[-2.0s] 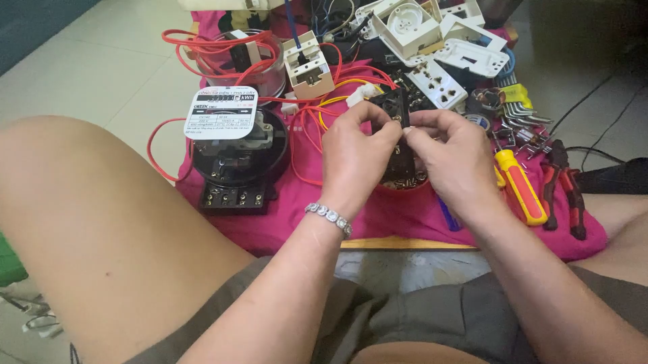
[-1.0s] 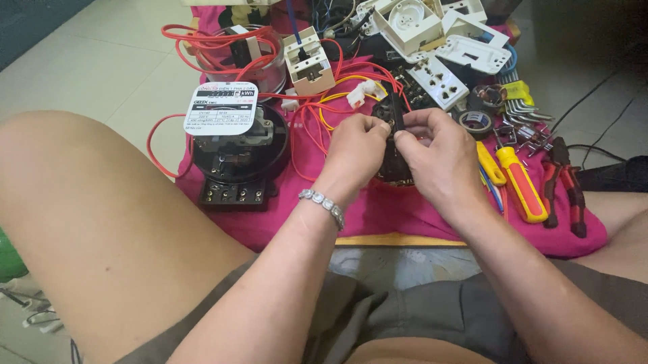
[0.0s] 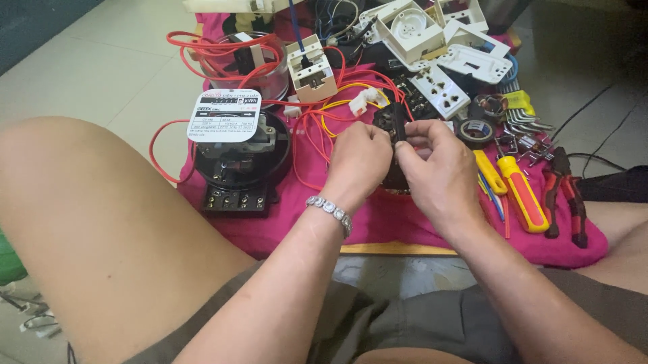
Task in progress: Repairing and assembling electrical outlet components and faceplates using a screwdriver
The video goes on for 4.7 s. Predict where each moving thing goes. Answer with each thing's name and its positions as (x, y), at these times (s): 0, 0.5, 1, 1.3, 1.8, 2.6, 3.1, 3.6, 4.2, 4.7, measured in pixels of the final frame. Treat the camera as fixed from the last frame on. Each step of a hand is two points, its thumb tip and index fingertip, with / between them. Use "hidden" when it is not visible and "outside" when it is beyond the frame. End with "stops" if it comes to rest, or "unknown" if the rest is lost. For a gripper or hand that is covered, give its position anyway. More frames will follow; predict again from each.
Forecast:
black socket faceplate: (395, 140) (402, 135) (401, 132) (401, 132) (396, 139) (373, 136) (378, 144) (381, 144) (390, 151) (393, 163)
small orange screwdriver: hidden hidden hidden hidden hidden (447, 168) (442, 154) (445, 129) (443, 156) (435, 171)
left hand: (378, 138)/(385, 149) (392, 123)/(390, 118) (412, 125)/(401, 121) (405, 120)/(397, 119) (400, 128)/(396, 122) (366, 126)/(379, 127) (371, 134)/(380, 135) (375, 133)/(386, 135) (389, 140)/(395, 151) (395, 150)/(395, 164)
right hand: (401, 150)/(404, 134) (421, 135)/(420, 124) (421, 133)/(421, 119) (420, 133)/(420, 119) (413, 138)/(421, 112) (490, 159)/(487, 158) (448, 167)/(454, 167) (456, 140)/(440, 126) (443, 159)/(429, 146) (437, 173)/(417, 157)

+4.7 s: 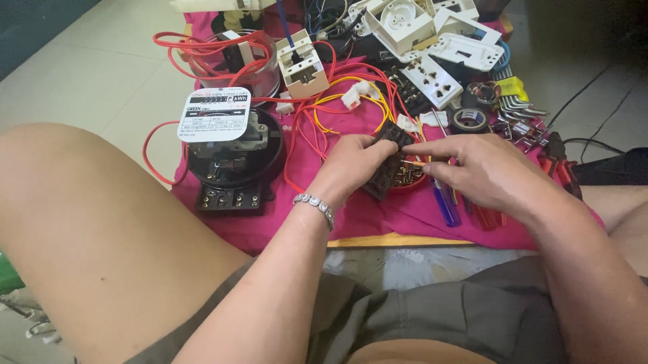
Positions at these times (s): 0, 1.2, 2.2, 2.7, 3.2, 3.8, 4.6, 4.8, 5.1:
black socket faceplate: (386, 160) (389, 153) (392, 155) (389, 146) (368, 138) (360, 134) (352, 129) (350, 131) (341, 132)
small orange screwdriver: (427, 166) (426, 146) (444, 144) (442, 127) (458, 150) (460, 151) (450, 161) stops
long red-handled screwdriver: (479, 210) (479, 210) (479, 210) (479, 210) (479, 210) (479, 210) (465, 178) (474, 188) (499, 169)
left hand: (387, 147)/(388, 160) (392, 137)/(393, 143) (405, 143)/(397, 141) (399, 132)/(396, 134) (364, 124)/(368, 121) (356, 124)/(358, 121) (346, 118)/(348, 115) (347, 122)/(345, 116) (338, 120)/(332, 117)
right hand: (430, 168)/(410, 153) (429, 152)/(419, 137) (415, 136)/(416, 153) (417, 128)/(415, 139) (460, 160)/(460, 138) (462, 162)/(472, 151) (467, 185)/(474, 171) (469, 200)/(473, 181) (495, 180)/(503, 178)

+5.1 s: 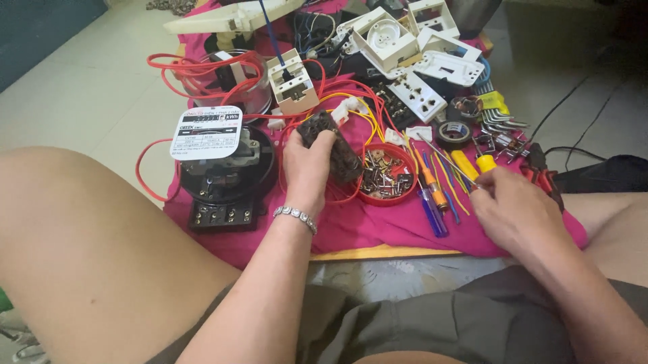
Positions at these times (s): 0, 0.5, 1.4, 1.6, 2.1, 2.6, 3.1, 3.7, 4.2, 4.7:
black socket faceplate: (331, 147) (331, 147) (333, 137) (334, 138) (333, 131) (336, 131) (337, 132) (347, 137) stops
long red-handled screwdriver: (473, 184) (475, 183) (427, 194) (427, 195) (431, 197) (431, 200) (439, 200) (452, 185) stops
left hand: (327, 135)/(322, 132) (326, 137)/(320, 134) (332, 135)/(326, 125) (334, 135)/(327, 126) (339, 132)/(328, 120) (342, 132)/(331, 121) (342, 132)/(333, 122) (335, 124)/(335, 117) stops
right hand: (479, 191)/(487, 188) (469, 205)/(471, 181) (435, 217)/(424, 193) (435, 217)/(425, 194) (438, 211)/(427, 194) (431, 208)/(424, 194) (458, 191)/(432, 201) (458, 196)/(451, 183) stops

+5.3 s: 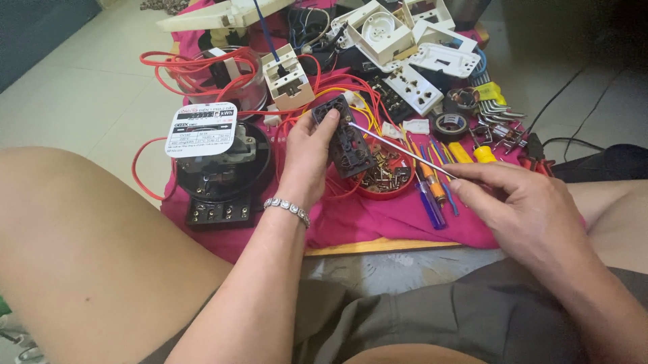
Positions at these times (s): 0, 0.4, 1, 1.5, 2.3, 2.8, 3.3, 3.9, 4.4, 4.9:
black socket faceplate: (342, 136) (343, 137) (341, 134) (335, 129) (332, 132) (329, 127) (330, 126) stops
long red-handled screwdriver: (447, 174) (445, 179) (432, 190) (441, 180) (432, 181) (431, 181) (430, 182) (426, 191) stops
left hand: (332, 116)/(336, 111) (335, 117)/(339, 112) (335, 115)/(336, 105) (332, 119)/(326, 105) (334, 124)/(316, 114) (334, 125)/(315, 112) stops
right hand: (459, 189)/(454, 176) (454, 193)/(446, 181) (449, 186)/(432, 199) (458, 189)/(445, 184) (439, 203)/(431, 181) (441, 201)/(434, 181) (439, 202)/(429, 184) (430, 211)/(429, 197) (440, 201)/(428, 196) (437, 206)/(424, 197)

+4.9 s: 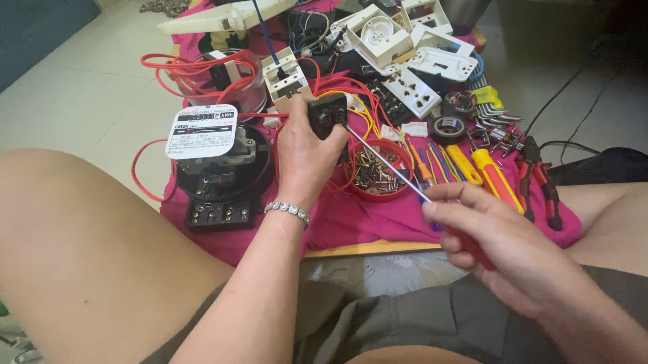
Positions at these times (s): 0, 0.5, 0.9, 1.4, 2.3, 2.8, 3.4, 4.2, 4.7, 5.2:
right hand: (436, 206)/(423, 198) (440, 195)/(425, 201) (430, 212)/(419, 201) (428, 218)/(417, 199) (452, 204)/(427, 212) (440, 205)/(421, 200) (437, 212)/(425, 196) (433, 218)/(422, 202) (452, 200)/(434, 196) (435, 210)/(416, 199)

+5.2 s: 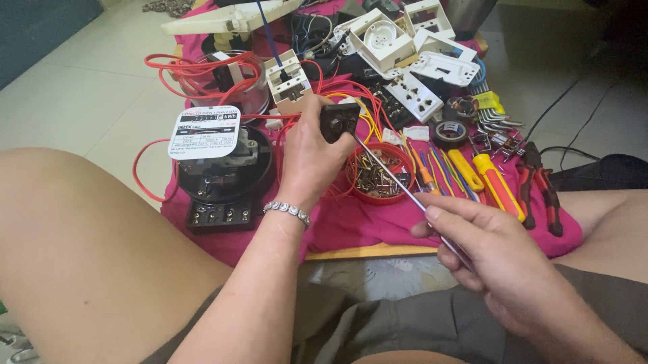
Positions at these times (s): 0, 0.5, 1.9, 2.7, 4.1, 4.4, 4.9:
long red-handled screwdriver: (425, 210) (427, 204) (426, 199) (423, 193) (437, 198) (423, 186) (422, 156)
left hand: (345, 136)/(330, 110) (344, 134)/(330, 109) (342, 129)/(327, 110) (334, 127)/(324, 109) (350, 137)/(344, 111) (337, 122)/(323, 101) (323, 113)/(312, 104)
right hand: (436, 213)/(417, 201) (455, 198)/(430, 203) (446, 192)/(414, 185) (433, 207)/(415, 183) (457, 194)/(444, 209) (436, 194)/(415, 196) (401, 161)/(405, 157)

